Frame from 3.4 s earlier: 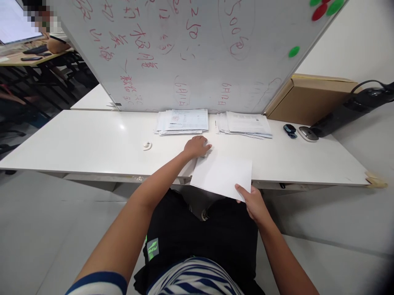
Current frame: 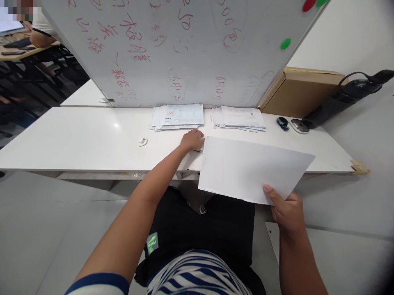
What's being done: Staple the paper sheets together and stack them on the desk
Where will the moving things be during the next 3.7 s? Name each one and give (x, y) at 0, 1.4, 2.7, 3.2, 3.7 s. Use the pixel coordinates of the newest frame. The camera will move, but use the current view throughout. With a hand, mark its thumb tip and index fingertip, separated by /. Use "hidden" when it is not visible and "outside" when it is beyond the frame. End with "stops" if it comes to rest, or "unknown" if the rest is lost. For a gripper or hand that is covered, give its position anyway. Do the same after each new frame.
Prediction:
blank white paper set: (251, 170) (245, 164) (181, 115) stops
right hand: (265, 188)/(264, 180) (259, 177)/(259, 172) (222, 121)/(224, 114) (229, 126)/(226, 122) (227, 125)/(228, 125)

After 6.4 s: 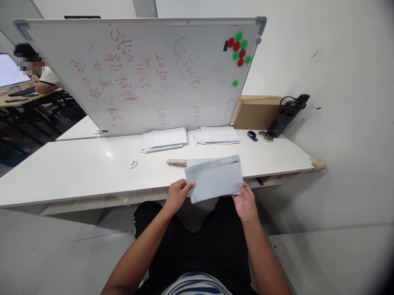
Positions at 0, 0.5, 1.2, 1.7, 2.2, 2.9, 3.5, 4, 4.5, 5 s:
pale blue printed paper set: (214, 179) (219, 160) (209, 160) (212, 157) (209, 156) (209, 155) (209, 155) (208, 155) (201, 153) (198, 150)
printed form with red stamp: hidden hidden hidden hidden (213, 132) (215, 133) (213, 134) (212, 131) (233, 146) (213, 159)
left hand: (194, 183)/(188, 190) (198, 166)/(198, 163) (195, 163)/(195, 159) (198, 164)/(199, 164) (196, 165)/(196, 168) (194, 163)/(198, 165) (194, 164)/(196, 167) (194, 164)/(196, 167) (190, 159)/(193, 161) (191, 160)/(194, 161)
right hand: (240, 183)/(238, 179) (229, 169)/(231, 163) (223, 161)/(233, 153) (221, 162)/(223, 159) unknown

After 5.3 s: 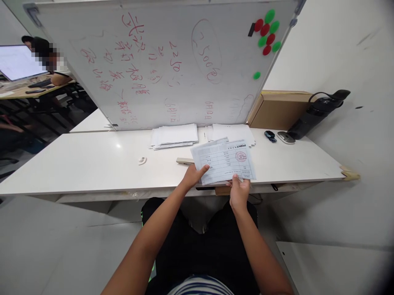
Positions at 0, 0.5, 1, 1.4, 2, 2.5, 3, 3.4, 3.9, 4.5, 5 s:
pale blue printed paper set: (217, 159) (221, 160) (229, 165) (224, 161) (224, 166) (221, 163) (221, 164) (222, 165) (237, 184) (219, 192) (220, 191)
left hand: (208, 165)/(207, 162) (209, 168)/(208, 163) (212, 171)/(214, 169) (207, 168)/(207, 171) (207, 171)/(206, 170) (206, 170)/(205, 170) (205, 169)/(204, 170) (205, 170)/(205, 170) (199, 171)/(201, 165) (195, 162)/(196, 168) (197, 156)/(198, 153)
right hand: (235, 174)/(241, 168) (233, 172)/(236, 169) (243, 166)/(248, 151) (236, 166)/(235, 161) (233, 170)/(234, 164) (229, 168)/(229, 163) (229, 168)/(229, 164) (230, 169)/(230, 165) (247, 188)/(247, 184) (229, 196)/(228, 192) (232, 193)/(228, 188)

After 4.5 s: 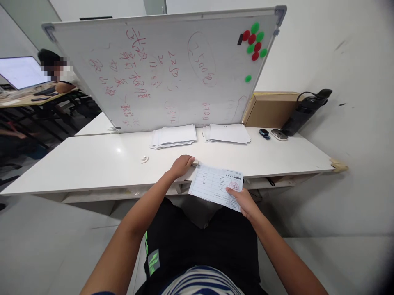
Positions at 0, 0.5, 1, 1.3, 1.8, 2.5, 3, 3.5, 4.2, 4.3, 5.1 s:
pale blue printed paper set: (217, 185) (218, 184) (214, 185) (215, 185) (215, 185) (215, 185) (214, 186) (235, 176) (231, 168) (230, 170) (215, 146)
left hand: (194, 158)/(195, 164) (196, 152)/(196, 150) (204, 149)/(201, 149) (205, 151)/(201, 150) (206, 152)/(201, 151) (205, 154)/(201, 149) (205, 152)/(201, 150) (185, 156)/(186, 156) (187, 164)/(187, 159) stops
right hand: (226, 188)/(226, 185) (228, 184)/(225, 180) (226, 186)/(223, 183) (225, 186)/(222, 182) (225, 185)/(223, 182) (224, 185)/(223, 183) (224, 186)/(222, 183) (242, 183)/(244, 181) (243, 173)/(245, 173) (243, 173)/(244, 173) (224, 153)/(226, 148)

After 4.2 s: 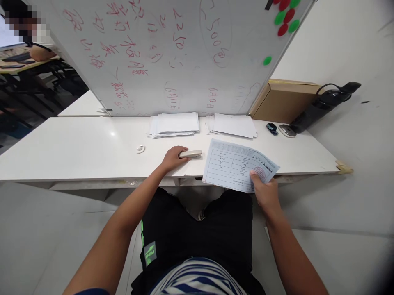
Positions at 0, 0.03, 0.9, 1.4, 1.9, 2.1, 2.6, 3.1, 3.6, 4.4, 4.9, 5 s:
pale blue printed paper set: (238, 166) (237, 167) (222, 140) (178, 118) (174, 124) (180, 123) stops
right hand: (251, 172)/(251, 171) (251, 172)/(251, 172) (231, 148)/(233, 143) (188, 118)/(188, 116) (186, 124)/(190, 118) (189, 118)/(196, 107) (232, 136)/(229, 127) (234, 134)/(230, 129) (237, 132)/(237, 129) (231, 132)/(229, 131) stops

